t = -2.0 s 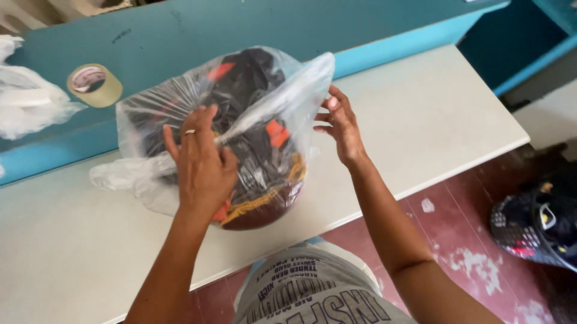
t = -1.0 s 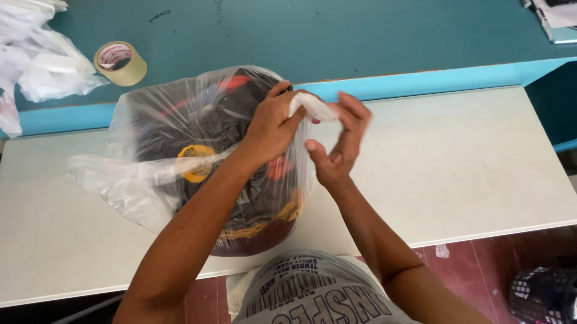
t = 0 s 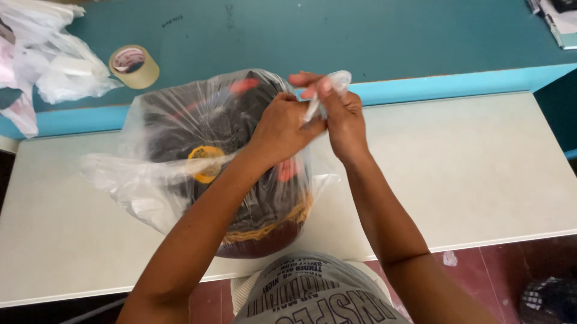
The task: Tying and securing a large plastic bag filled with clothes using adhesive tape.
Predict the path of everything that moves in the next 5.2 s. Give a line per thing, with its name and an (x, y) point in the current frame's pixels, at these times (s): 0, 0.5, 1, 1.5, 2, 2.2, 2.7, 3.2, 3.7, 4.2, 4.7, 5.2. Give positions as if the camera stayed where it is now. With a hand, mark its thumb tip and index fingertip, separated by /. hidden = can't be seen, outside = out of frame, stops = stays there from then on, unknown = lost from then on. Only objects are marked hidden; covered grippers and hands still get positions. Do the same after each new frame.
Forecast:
clear plastic bag of clothes: (222, 162) (222, 156) (211, 152) (202, 154) (208, 159) (204, 157) (209, 158) (218, 161) (210, 162) (209, 163) (212, 158) (207, 158)
left hand: (323, 124)/(313, 120) (304, 145)/(307, 131) (286, 128)/(289, 118) (285, 135)/(289, 128) (282, 152)/(284, 135) (281, 145)/(287, 136) (282, 146)/(285, 138) (292, 148)/(294, 143) (290, 134)/(295, 124) (287, 123)/(283, 119) (282, 129)/(278, 122) (280, 138)/(281, 128)
right hand: (324, 86)/(308, 91) (349, 89)/(335, 106) (327, 136)/(316, 133) (313, 150)/(307, 139) (310, 144)/(316, 139) (309, 151)/(316, 151) (307, 130)/(313, 148) (271, 107)/(288, 105) (306, 98)/(316, 96) (264, 132)/(263, 123) (280, 155)/(276, 142) (290, 124)/(288, 134)

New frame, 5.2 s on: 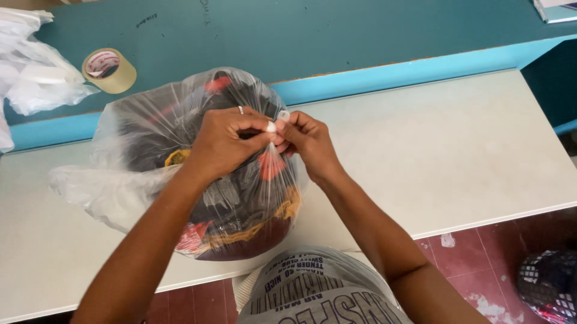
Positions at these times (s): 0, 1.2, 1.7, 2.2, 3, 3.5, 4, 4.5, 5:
left hand: (273, 136)/(273, 126) (264, 140)/(263, 137) (263, 138)/(263, 133) (261, 136)/(261, 129) (270, 136)/(273, 124) (261, 134)/(267, 130) stops
right hand: (282, 122)/(282, 132) (272, 150)/(275, 138) (274, 149)/(279, 143) (273, 145)/(274, 131) (279, 139)/(283, 132) (278, 147)/(281, 140) (279, 136)/(277, 133) (277, 136)/(276, 133) (277, 137)/(270, 128)

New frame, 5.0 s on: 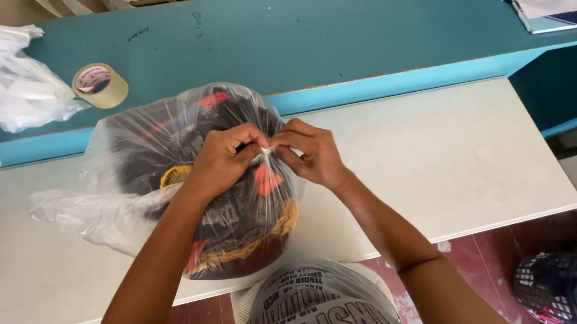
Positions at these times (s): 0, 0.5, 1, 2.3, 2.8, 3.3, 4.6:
clear plastic bag of clothes: (197, 178) (199, 179) (197, 178) (198, 187) (207, 188) stops
left hand: (263, 148)/(265, 144) (274, 153)/(262, 139) (271, 154)/(271, 150) (271, 164)/(271, 156) (278, 170)/(276, 161) (282, 144)/(286, 138) (273, 158)/(273, 149)
right hand: (277, 149)/(270, 140) (283, 139)/(277, 140) (291, 132)/(289, 145) (307, 153)/(296, 158) (278, 119)/(281, 120) (307, 90)/(310, 89) (284, 143)/(280, 147)

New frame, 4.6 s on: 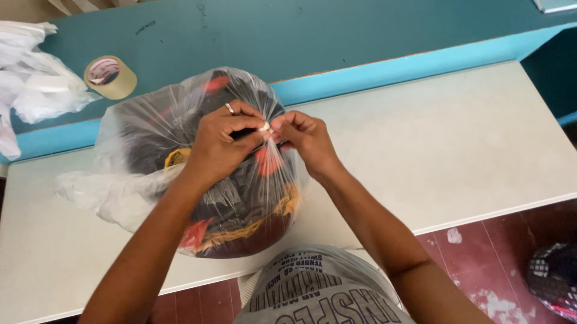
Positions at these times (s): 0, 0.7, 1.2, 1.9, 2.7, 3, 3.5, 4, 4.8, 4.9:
clear plastic bag of clothes: (203, 162) (200, 161) (200, 164) (195, 173) (194, 179) (195, 177) stops
left hand: (266, 135)/(266, 126) (263, 137)/(260, 129) (257, 143)/(255, 137) (258, 153)/(256, 150) (255, 156)/(253, 152) (254, 150)/(254, 147) (257, 149)/(257, 145) (257, 147)/(258, 144) (260, 150)/(259, 145) (260, 150)/(259, 145)
right hand: (279, 122)/(276, 126) (271, 132)/(271, 130) (274, 132)/(268, 127) (264, 155)/(263, 140) (259, 158)/(265, 153) (263, 159)/(265, 155) (264, 148)/(270, 149) (271, 150)/(269, 141) (283, 136)/(284, 129) (277, 141)/(273, 136)

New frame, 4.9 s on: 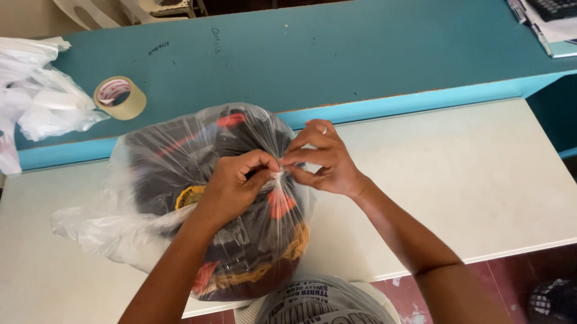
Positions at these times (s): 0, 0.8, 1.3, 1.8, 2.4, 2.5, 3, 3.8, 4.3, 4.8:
clear plastic bag of clothes: (213, 198) (214, 203) (217, 203) (229, 210) (222, 184) (231, 184) (237, 188) (217, 218) (216, 217) (232, 204)
left hand: (275, 173)/(274, 168) (273, 175)/(274, 170) (287, 182)/(291, 167) (284, 194)/(283, 144) (134, 236)/(130, 223) (138, 235)/(131, 221) (154, 228)/(144, 209) (107, 230)/(159, 226) (236, 242)/(230, 210) (245, 225)/(171, 169)
right hand: (291, 165)/(290, 160) (287, 178)/(281, 165) (291, 183)/(298, 187) (330, 184)/(321, 171) (309, 156)/(294, 145) (314, 155)/(295, 153) (331, 124)/(322, 114) (227, 281)/(189, 192) (202, 223)/(193, 203) (183, 233)/(171, 211)

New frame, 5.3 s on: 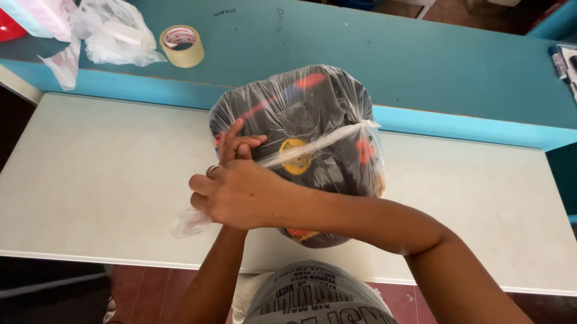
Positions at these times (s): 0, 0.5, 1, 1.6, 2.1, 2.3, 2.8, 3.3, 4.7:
left hand: (242, 145)/(253, 141) (248, 148)/(254, 146) (262, 153)/(261, 148) (259, 169)/(262, 160) (261, 168)/(265, 157) (259, 167)/(264, 156) (260, 173)/(259, 163) (249, 175)/(254, 165) (255, 154)/(252, 154)
right hand: (217, 200)/(221, 191) (242, 212)/(216, 190) (278, 163)/(264, 147) (267, 184)/(265, 175) (271, 177)/(259, 167) (280, 171)/(278, 160) (273, 166)/(290, 182) (277, 141)/(296, 145) (245, 181)/(240, 165)

